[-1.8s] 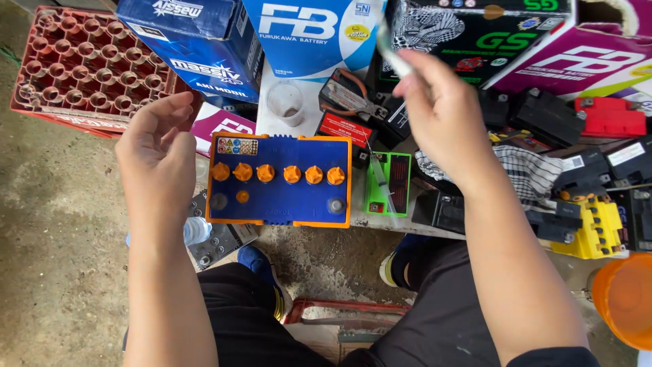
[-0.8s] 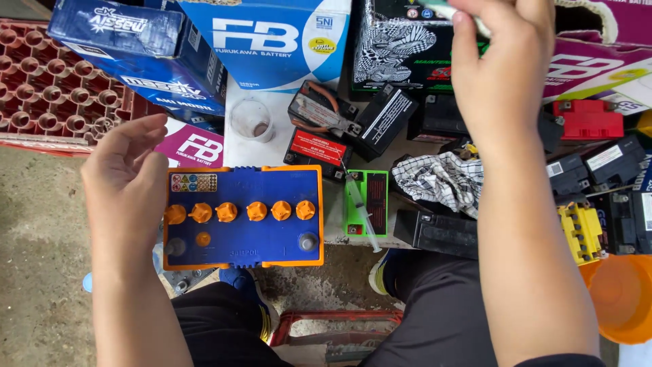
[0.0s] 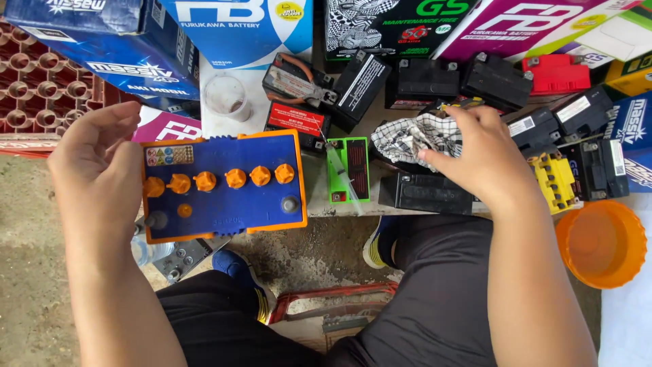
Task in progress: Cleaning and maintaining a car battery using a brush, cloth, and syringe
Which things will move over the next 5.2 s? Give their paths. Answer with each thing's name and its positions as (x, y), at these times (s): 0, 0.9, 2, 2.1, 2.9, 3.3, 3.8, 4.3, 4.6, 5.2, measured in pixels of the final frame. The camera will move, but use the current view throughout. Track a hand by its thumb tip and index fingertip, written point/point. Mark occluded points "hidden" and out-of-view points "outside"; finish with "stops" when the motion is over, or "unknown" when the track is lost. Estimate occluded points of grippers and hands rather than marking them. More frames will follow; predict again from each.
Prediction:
black and white checkered cloth: (418, 139) (204, 217) (217, 206) (208, 207) (250, 223) (245, 229) (293, 226) (331, 194) (303, 125) (297, 130)
left hand: (129, 150)/(131, 110) (135, 179)/(128, 145) (154, 186)/(152, 150) (154, 185)/(156, 150) (154, 194)/(148, 167) (209, 231)/(200, 186) (250, 234)/(236, 198) (221, 214)/(205, 190) (164, 196)/(148, 180) (142, 183)/(137, 167)
right hand: (423, 154)/(453, 109) (221, 234)/(203, 208) (219, 232)/(207, 206) (211, 233)/(201, 206) (252, 242)/(232, 203) (237, 255)/(234, 211) (301, 207)/(275, 194) (336, 183)/(322, 136) (305, 145)/(264, 113) (276, 157)/(266, 141)

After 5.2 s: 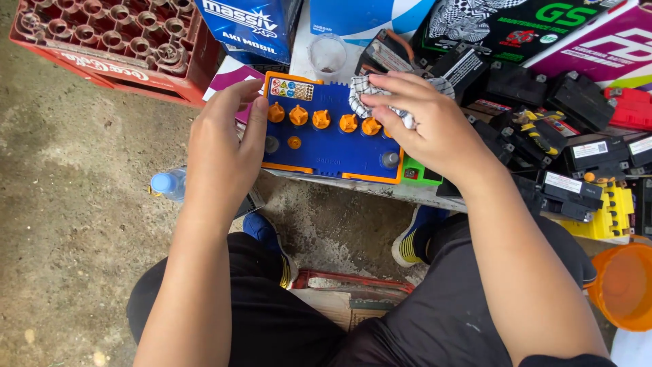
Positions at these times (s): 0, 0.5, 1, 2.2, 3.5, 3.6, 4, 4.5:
black and white checkered cloth: (385, 100) (527, 89) (485, 159) (357, 128) (403, 124) (407, 126) (408, 123) (392, 142)
clear plastic syringe: (424, 148) (424, 148) hidden (441, 117) (455, 129) stops
left hand: (263, 103)/(258, 88) (265, 99)/(258, 79) (410, 259)/(402, 142) (341, 143)/(333, 96) (266, 89)/(257, 70) (263, 86)/(255, 71) (248, 77)/(268, 66) (242, 87)/(258, 71)
right hand: (375, 114)/(367, 98) outside (604, 131)/(519, 78) (432, 129)/(457, 95) (408, 121)/(390, 125) (408, 129)/(383, 126) (424, 117)/(391, 101) (415, 139)/(386, 113)

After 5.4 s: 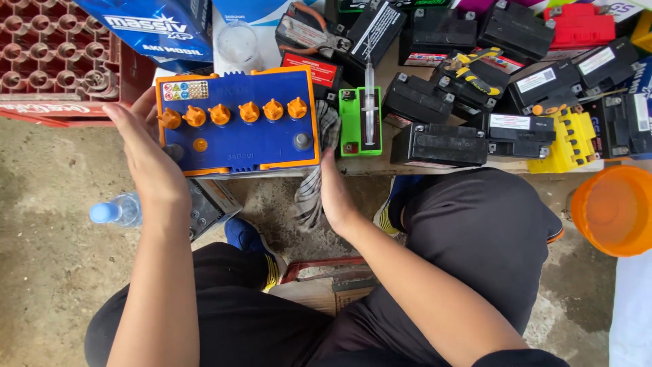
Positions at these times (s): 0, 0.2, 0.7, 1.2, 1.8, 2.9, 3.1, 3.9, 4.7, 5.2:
black and white checkered cloth: (320, 158) (326, 138) (316, 168) (325, 131) (319, 113) (357, 172) (301, 206) (215, 159) (232, 187) (220, 175)
left hand: (108, 113)/(161, 84) (108, 112)/(160, 85) (112, 110)/(164, 83) (108, 113)/(163, 85) (109, 120)/(167, 88) (159, 175)/(119, 140) (327, 276)/(291, 214) (214, 149)/(206, 131) (235, 158)/(232, 147) (229, 159)/(224, 146)
right hand: (329, 151)/(306, 135) (350, 143)/(310, 121) (334, 158)/(314, 141) (333, 125)/(301, 116) (348, 132)/(313, 94) (366, 208)/(364, 212) (343, 270)/(301, 218) (358, 147)/(357, 115) (353, 147)/(353, 117) (353, 147)/(353, 119)

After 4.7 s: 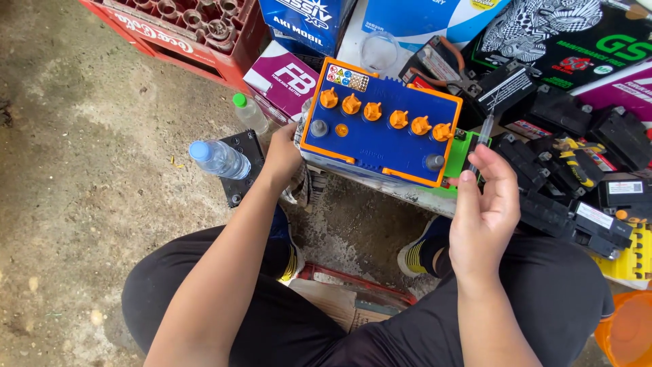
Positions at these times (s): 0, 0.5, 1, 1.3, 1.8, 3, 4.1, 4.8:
black and white checkered cloth: (302, 163) (304, 148) (304, 157) (304, 130) (306, 116) (363, 108) (371, 125) (310, 125)
left hand: (318, 139)/(316, 127) (320, 138)/(317, 124) (317, 141)/(315, 133) (325, 118)/(325, 104) (329, 106)/(328, 93) (337, 119)/(363, 85) (351, 142)/(376, 126) (289, 124)/(307, 84)
right hand: (464, 174)/(477, 148) (458, 174)/(471, 150) (460, 169)/(481, 142) (484, 165)/(473, 131) (475, 164)/(466, 130) (455, 171)/(454, 140) (446, 186)/(458, 159) (445, 186)/(464, 155)

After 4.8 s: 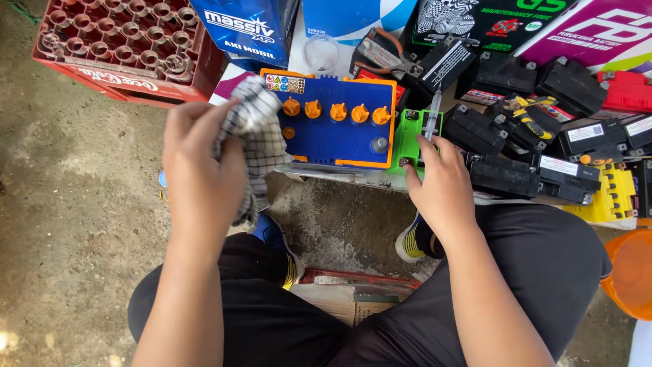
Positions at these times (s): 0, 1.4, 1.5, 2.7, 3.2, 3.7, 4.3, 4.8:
black and white checkered cloth: (253, 138) (265, 191) (264, 186) (318, 171) (307, 145) (286, 146) (289, 141) (380, 168)
left hand: (234, 141)/(239, 101) (269, 150)/(274, 140) (272, 140)/(271, 130) (288, 180)/(320, 176) (241, 147)/(245, 131) (244, 150)/(256, 134) (238, 153)/(257, 138) (250, 138)/(256, 107)
right hand: (408, 170)/(419, 137) (398, 165)/(407, 118) (397, 168)/(415, 120) (335, 195)/(304, 178) (284, 173)/(297, 123) (277, 169)/(260, 153) (277, 164)/(278, 142) (398, 130)/(402, 101)

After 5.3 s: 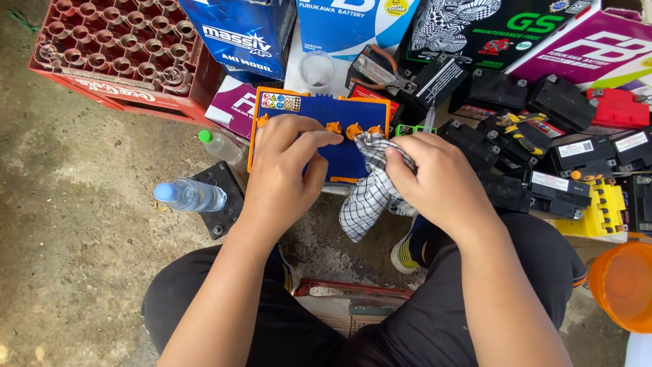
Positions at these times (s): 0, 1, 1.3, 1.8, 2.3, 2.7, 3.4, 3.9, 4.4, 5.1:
black and white checkered cloth: (377, 183) (351, 170) (283, 141) (284, 141) (309, 147) (316, 146) stops
left hand: (309, 148)/(340, 137) (325, 175)/(337, 128) (252, 132)/(245, 91) (260, 139)/(254, 94) (294, 144)/(296, 100) (305, 144)/(308, 98) (305, 147)/(308, 103) stops
right hand: (393, 152)/(391, 152) (409, 148)/(388, 128) (378, 134)/(387, 112) (377, 141)/(377, 123) (375, 139)/(380, 132) (375, 142)/(388, 132) (375, 151)/(371, 116) (382, 141)/(371, 116) (388, 143)/(369, 130) (381, 145)/(365, 121)

